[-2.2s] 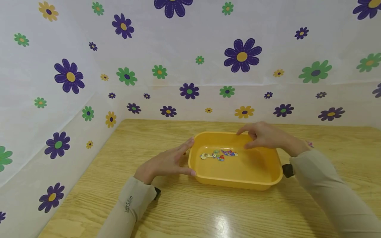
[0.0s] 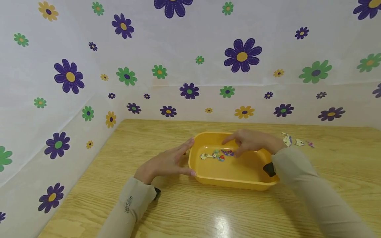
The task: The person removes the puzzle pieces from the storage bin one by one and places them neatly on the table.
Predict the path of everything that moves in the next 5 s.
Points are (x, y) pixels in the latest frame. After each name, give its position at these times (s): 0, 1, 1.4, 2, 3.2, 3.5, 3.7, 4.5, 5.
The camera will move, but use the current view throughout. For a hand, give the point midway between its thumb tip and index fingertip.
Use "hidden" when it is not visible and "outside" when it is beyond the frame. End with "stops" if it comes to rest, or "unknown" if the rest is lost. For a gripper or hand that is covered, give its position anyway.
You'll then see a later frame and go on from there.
purple patterned puzzle piece: (228, 153) (228, 153) (229, 154) (229, 154) (225, 145) (228, 138) (231, 134) (249, 128) (263, 128)
right hand: (228, 150) (234, 154) (234, 155) (233, 155) (230, 147) (232, 141) (234, 137) (251, 132) (265, 132)

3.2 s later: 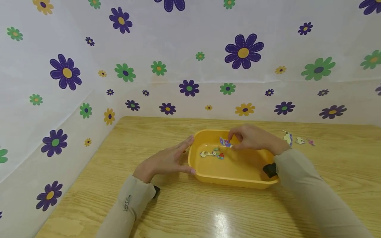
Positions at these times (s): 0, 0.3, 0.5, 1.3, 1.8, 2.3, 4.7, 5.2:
purple patterned puzzle piece: (226, 143) (229, 136) (231, 133) (250, 126) (264, 127) (277, 128) (323, 145) (323, 145)
right hand: (230, 145) (233, 139) (234, 136) (252, 130) (266, 131) (279, 132) (320, 135) (287, 124)

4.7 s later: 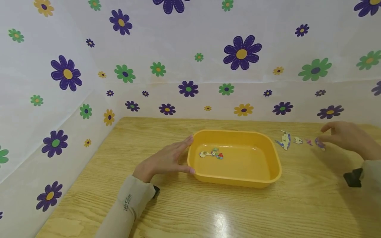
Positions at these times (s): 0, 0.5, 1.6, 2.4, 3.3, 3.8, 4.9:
right hand: (318, 134) (286, 124) (242, 124) (225, 136) (220, 153) (221, 156) (218, 157)

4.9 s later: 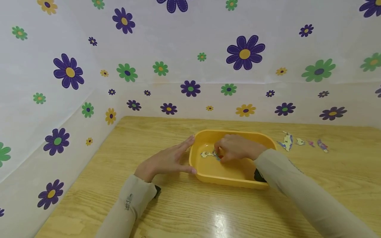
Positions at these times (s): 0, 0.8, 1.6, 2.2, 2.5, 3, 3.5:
red and blue puzzle piece: (219, 157) (220, 159) (220, 151) (231, 137) (239, 132) (254, 131) (272, 132)
right hand: (219, 158) (221, 157) (223, 150) (233, 138) (241, 134) (255, 133) (271, 133)

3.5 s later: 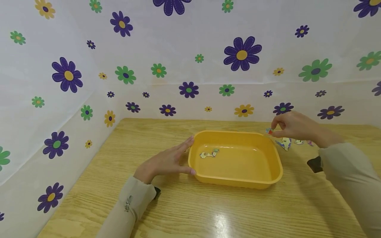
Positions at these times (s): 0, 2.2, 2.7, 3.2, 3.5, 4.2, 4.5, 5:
red and blue puzzle piece: (270, 132) hidden (329, 145) stops

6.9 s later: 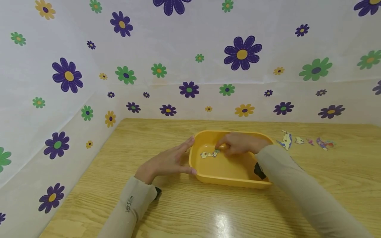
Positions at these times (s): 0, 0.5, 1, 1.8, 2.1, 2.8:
small green puzzle piece: (217, 151) (218, 152) (218, 151) (226, 134) (232, 130) (251, 126)
right hand: (221, 151) (220, 152) (219, 152) (226, 136) (232, 131) (249, 128)

